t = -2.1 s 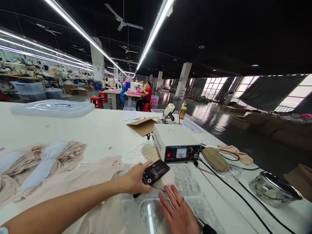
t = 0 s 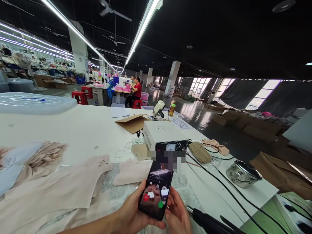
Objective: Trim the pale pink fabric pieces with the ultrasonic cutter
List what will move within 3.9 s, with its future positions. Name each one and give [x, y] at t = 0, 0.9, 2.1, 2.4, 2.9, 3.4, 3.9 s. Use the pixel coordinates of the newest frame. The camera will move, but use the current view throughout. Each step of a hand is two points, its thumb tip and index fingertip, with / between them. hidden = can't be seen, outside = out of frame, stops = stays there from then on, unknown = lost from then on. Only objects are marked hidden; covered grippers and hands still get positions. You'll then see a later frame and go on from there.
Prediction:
right hand: [166, 208]/[167, 185] [159, 201]/[162, 183] [158, 205]/[161, 186] stops

